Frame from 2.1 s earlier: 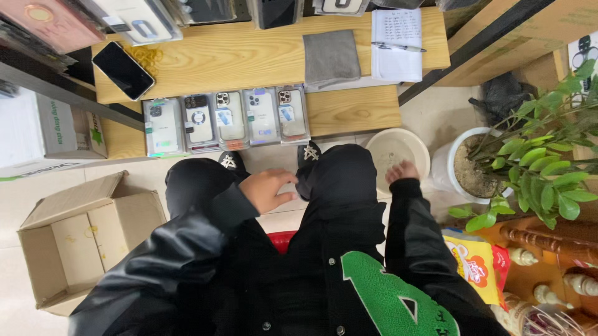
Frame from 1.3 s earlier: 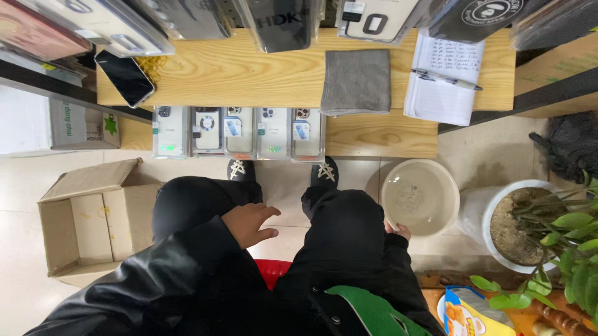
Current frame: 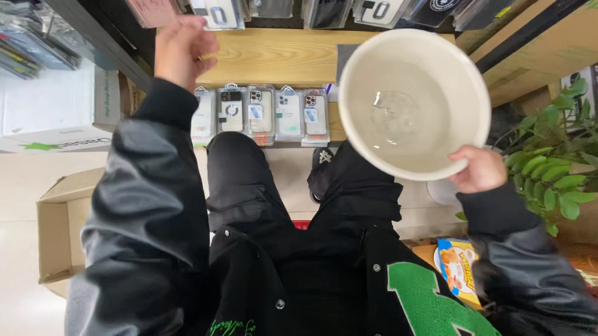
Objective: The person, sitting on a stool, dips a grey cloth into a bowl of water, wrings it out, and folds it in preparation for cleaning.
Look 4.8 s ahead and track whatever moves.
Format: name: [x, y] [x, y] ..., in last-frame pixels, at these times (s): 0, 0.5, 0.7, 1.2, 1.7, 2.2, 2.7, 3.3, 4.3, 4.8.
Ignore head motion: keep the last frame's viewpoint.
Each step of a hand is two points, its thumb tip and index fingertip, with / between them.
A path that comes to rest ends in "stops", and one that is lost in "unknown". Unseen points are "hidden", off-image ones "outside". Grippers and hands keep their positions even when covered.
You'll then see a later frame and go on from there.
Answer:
cream plastic bowl: [414, 105] [308, 145] [304, 159] [309, 167] [308, 167] [307, 167] [307, 171] [306, 172] [308, 168] [309, 165]
grey cloth: [344, 54] [344, 54] [344, 54] [344, 54] [344, 54] [344, 54] [344, 54] [359, 68] [361, 80] [312, 168]
left hand: [198, 28]/[204, 29] [263, 127]/[262, 105] [256, 144]/[261, 122] [265, 149]/[269, 127] [261, 152]/[267, 126] [209, 28]/[208, 29] [298, 122]/[286, 124] [292, 137]/[278, 129] [282, 125]/[279, 129] [279, 115]/[281, 120]
right hand: [452, 161]/[451, 136] [353, 171]/[354, 162] [347, 178]/[348, 173] [359, 156]/[372, 164] [346, 50]/[345, 68] [309, 109]/[333, 112] [316, 98]/[317, 110] [360, 75]/[363, 87] [367, 76]/[369, 68] [326, 163]/[319, 161]

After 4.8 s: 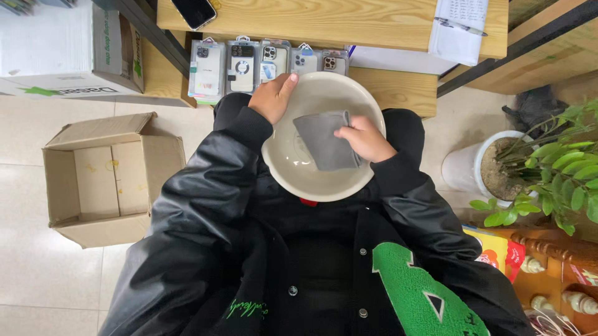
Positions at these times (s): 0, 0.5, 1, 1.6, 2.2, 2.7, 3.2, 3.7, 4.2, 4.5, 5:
grey cloth: [326, 140] [316, 123] [320, 132] [323, 136] [324, 127] [323, 136] [324, 135] [325, 127] [324, 143] [325, 146] [331, 143]
left hand: [296, 76]/[297, 82] [300, 79]/[297, 78] [305, 144]/[311, 129] [303, 124]/[296, 131] [321, 107]/[318, 115] [324, 102]/[327, 112] [319, 118]/[315, 120] [314, 108]/[309, 108] [322, 108]/[325, 118] [320, 106]/[325, 115] [328, 118]/[332, 128]
right hand: [342, 136]/[335, 132] [318, 160]/[308, 143] [327, 133]/[327, 126] [333, 133]/[340, 130] [327, 102]/[324, 108] [330, 104]/[322, 112] [322, 116]/[326, 124] [329, 106]/[330, 114] [327, 103]/[321, 108] [325, 109]/[318, 114] [332, 110]/[325, 113]

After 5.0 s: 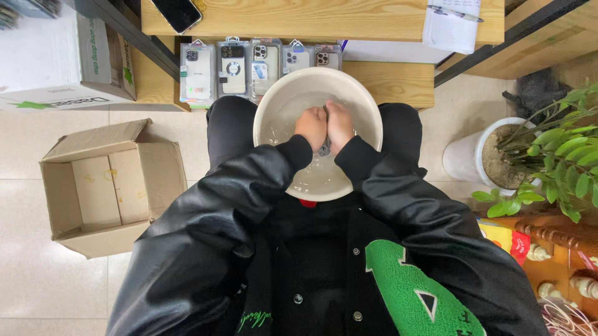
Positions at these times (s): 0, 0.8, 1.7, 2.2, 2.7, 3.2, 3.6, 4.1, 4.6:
grey cloth: [325, 138] [318, 122] [324, 134] [322, 134] [320, 123] [317, 123] [322, 128] [321, 134] [318, 121]
left hand: [321, 112]/[326, 122] [311, 97]/[305, 101] [323, 104]/[328, 115] [319, 97]/[318, 111] [308, 104]/[303, 108] [313, 92]/[317, 99] [320, 103]/[326, 110] [319, 98]/[323, 106] [307, 112]/[300, 111]
right hand: [325, 104]/[318, 107] [323, 100]/[324, 109] [324, 91]/[318, 100] [320, 101]/[315, 110] [326, 111]/[333, 109] [319, 97]/[314, 99] [327, 92]/[320, 98] [325, 100]/[316, 104] [330, 121]/[333, 113]

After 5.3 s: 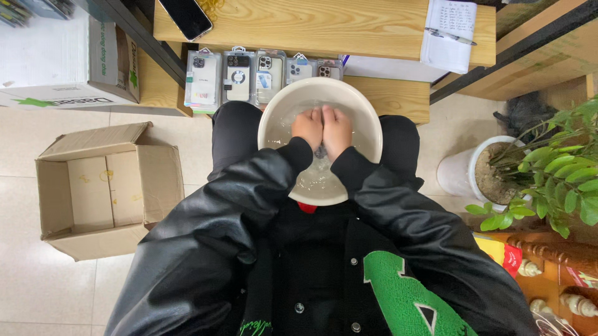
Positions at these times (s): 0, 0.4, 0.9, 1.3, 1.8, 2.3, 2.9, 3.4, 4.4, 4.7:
grey cloth: [320, 145] [327, 144] [321, 123] [323, 139] [320, 143] [322, 145] [325, 130] [318, 135] [322, 131] [334, 117]
left hand: [319, 109]/[323, 117] [327, 117]/[331, 126] [320, 107]/[325, 116] [324, 113]/[329, 124] [315, 120]/[308, 123] [305, 137]/[308, 128] [318, 126]/[315, 117] [311, 141]/[304, 137] [311, 127]/[328, 93] [322, 136]/[338, 92]
right hand: [326, 109]/[322, 118] [332, 105]/[327, 112] [329, 113]/[324, 118] [332, 106]/[327, 113] [322, 123]/[329, 131] [330, 134]/[334, 135] [332, 118]/[337, 112] [326, 134]/[328, 133] [337, 117]/[335, 116] [343, 92]/[342, 94]

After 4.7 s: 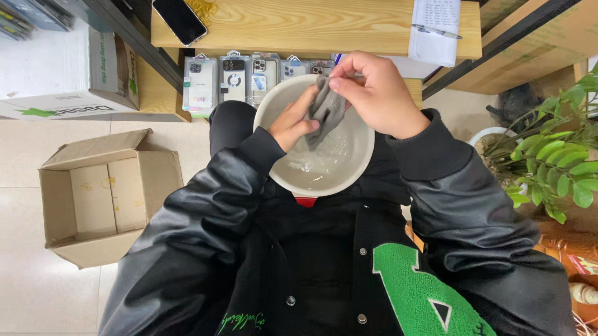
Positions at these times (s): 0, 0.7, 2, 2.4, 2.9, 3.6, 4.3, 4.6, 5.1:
grey cloth: [326, 110] [311, 141] [332, 99] [315, 115] [317, 122] [316, 124] [321, 151] [320, 146] [318, 138]
left hand: [316, 129]/[329, 87] [308, 131]/[317, 116] [317, 125]/[313, 116] [312, 105]/[308, 98] [313, 123]/[310, 108] [311, 120]/[311, 103] [325, 132]/[335, 118] [310, 121]/[310, 124] [316, 147]/[313, 146]
right hand: [333, 84]/[332, 87] [315, 138]/[313, 137] [357, 82]/[367, 81] [340, 137]/[342, 133] [323, 134]/[324, 111] [303, 135]/[310, 112] [311, 158]/[313, 149] [306, 146]/[309, 143] [315, 131]/[322, 134]

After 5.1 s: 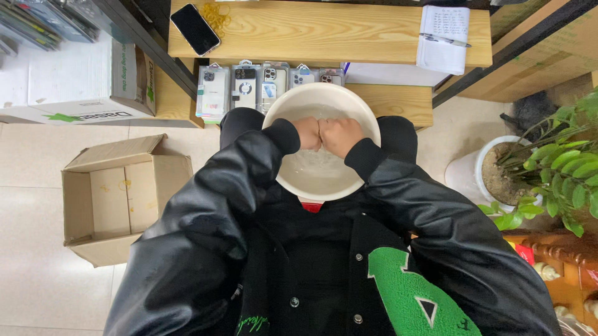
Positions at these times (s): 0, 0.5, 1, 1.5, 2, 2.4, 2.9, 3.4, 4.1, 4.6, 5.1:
grey cloth: [324, 141] [323, 134] [321, 133] [318, 133] [315, 132] [322, 131] hidden hidden [314, 114] [317, 118] hidden
left hand: [322, 150]/[319, 149] [318, 155]/[322, 125] [320, 136]/[319, 138] [319, 139]/[315, 139] [321, 152]/[309, 151] [321, 150]/[322, 123] [325, 138]/[327, 132] [310, 127]/[305, 124] [320, 139]/[318, 135] [324, 142]/[317, 140] [316, 164]/[338, 134]
right hand: [322, 134]/[328, 137] [320, 150]/[325, 147] [318, 166]/[327, 158] [319, 129]/[328, 135] [317, 122]/[323, 126] [320, 143]/[323, 132] [320, 170]/[330, 156] [317, 122]/[326, 123] [326, 112]/[325, 112] [319, 129]/[324, 119] [321, 155]/[332, 154]

